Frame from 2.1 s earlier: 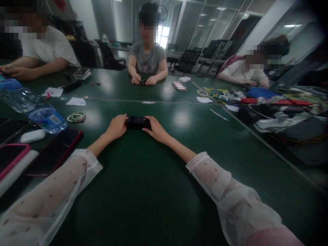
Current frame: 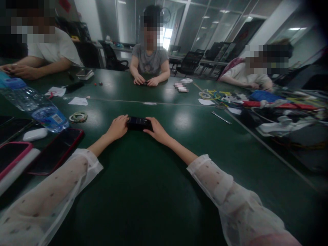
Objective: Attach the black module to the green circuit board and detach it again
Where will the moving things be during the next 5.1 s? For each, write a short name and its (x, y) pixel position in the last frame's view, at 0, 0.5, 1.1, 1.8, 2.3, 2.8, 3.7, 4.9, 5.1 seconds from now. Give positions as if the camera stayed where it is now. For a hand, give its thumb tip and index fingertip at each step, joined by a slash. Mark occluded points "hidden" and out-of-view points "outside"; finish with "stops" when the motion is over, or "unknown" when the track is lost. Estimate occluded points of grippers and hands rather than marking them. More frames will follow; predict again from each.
black module: (139, 124) (140, 124) (140, 124) (140, 124) (141, 124) (143, 119) (154, 117) stops
right hand: (145, 130)/(145, 119) (145, 130)/(145, 119) (145, 131)/(145, 119) (145, 131)/(145, 119) (145, 130)/(146, 120) (146, 127)/(149, 115) (155, 122)/(159, 115) stops

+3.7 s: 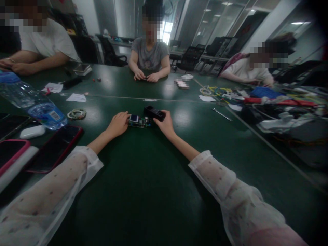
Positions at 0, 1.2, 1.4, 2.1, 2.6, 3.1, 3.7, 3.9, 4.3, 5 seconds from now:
black module: (154, 113) (154, 114) (154, 114) (154, 114) (150, 109) (142, 117) (141, 121) stops
right hand: (155, 119)/(160, 111) (155, 118)/(160, 111) (155, 119)/(160, 112) (155, 118)/(160, 112) (153, 116)/(158, 107) (146, 123)/(148, 112) (144, 127)/(146, 117) stops

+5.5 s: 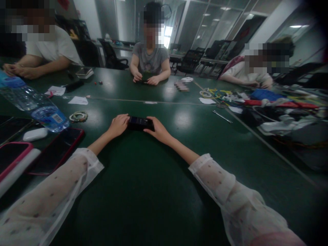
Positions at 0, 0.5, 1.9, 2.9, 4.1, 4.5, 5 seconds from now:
left hand: (128, 118)/(130, 118) (128, 118)/(131, 118) (132, 117)/(135, 116) (132, 117)/(135, 118) (128, 113)/(134, 119) (136, 128)/(135, 116) (124, 111)/(131, 115)

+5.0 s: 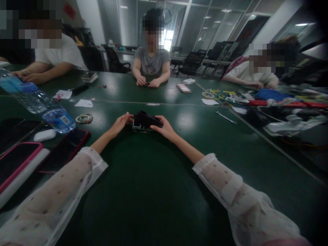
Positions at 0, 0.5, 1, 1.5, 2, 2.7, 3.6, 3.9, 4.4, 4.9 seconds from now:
black module: (149, 120) (157, 115) (155, 117) (153, 120) (153, 119) (146, 120) (142, 126) stops
left hand: (128, 113)/(134, 117) (139, 129)/(139, 121) (141, 134)/(139, 121) (141, 134)/(140, 120) (141, 134)/(140, 121) (141, 134)/(139, 121) (138, 133)/(138, 123) (138, 133)/(136, 123) (138, 128)/(136, 124) (137, 123)/(139, 124)
right hand: (150, 127)/(153, 118) (156, 121)/(163, 114) (156, 123)/(161, 115) (155, 126)/(158, 117) (155, 126)/(157, 116) (151, 126)/(154, 112) (147, 134)/(147, 123) stops

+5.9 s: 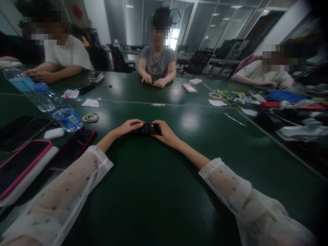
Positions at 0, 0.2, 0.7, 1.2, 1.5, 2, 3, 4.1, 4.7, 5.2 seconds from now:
black module: (148, 128) (148, 128) (148, 128) (147, 127) (147, 127) (147, 126) (151, 121) (162, 119) stops
left hand: (143, 124)/(145, 124) (143, 122)/(144, 124) (142, 122)/(144, 124) (142, 121)/(143, 124) (140, 118)/(143, 126) (143, 134)/(143, 123) stops
right hand: (153, 135)/(152, 124) (153, 134)/(152, 123) (153, 134)/(152, 123) (153, 134)/(152, 123) (153, 134)/(152, 122) (153, 133)/(153, 122) (155, 128)/(158, 116) (162, 123)/(170, 115) stops

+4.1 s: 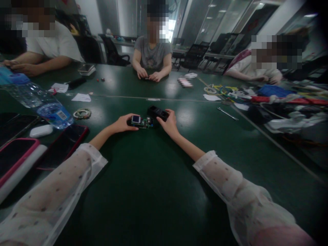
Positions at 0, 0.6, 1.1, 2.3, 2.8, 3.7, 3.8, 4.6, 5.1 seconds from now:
black module: (158, 114) (158, 114) (158, 114) (149, 113) (143, 121) stops
left hand: (137, 130)/(140, 117) (137, 129)/(140, 117) (137, 129)/(140, 117) (137, 130)/(139, 116) (137, 130)/(139, 115) (137, 118)/(139, 118) (137, 119)/(139, 119) (138, 120)/(139, 120) (138, 123)/(140, 119)
right hand: (158, 118)/(165, 110) (158, 118)/(165, 110) (158, 119)/(165, 111) (153, 121)/(157, 109) (148, 128)/(149, 117) (148, 130)/(148, 118) (148, 130)/(148, 118) (149, 127)/(149, 118) (150, 124)/(149, 120)

